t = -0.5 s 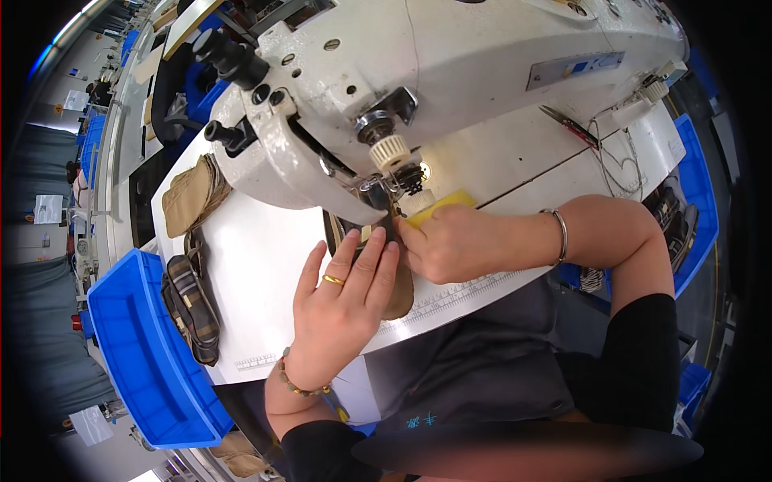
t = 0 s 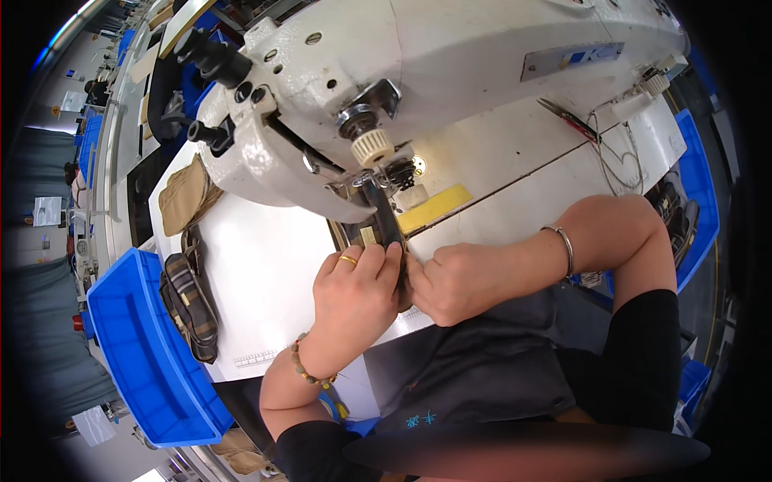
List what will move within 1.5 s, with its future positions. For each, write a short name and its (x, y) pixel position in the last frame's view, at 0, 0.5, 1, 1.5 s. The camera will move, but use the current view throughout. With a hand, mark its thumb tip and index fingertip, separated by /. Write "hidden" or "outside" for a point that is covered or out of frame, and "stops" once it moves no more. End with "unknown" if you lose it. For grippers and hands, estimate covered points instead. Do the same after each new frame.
plaid fabric piece with tan lining: (379, 243) (375, 227) (378, 225) (376, 231)
left hand: (390, 278)/(399, 247) (387, 253)/(395, 226) (360, 224)/(364, 201) (343, 224)/(358, 209)
right hand: (433, 292)/(429, 274) (426, 267)/(423, 252) (409, 241)/(413, 227) (397, 215)/(401, 208)

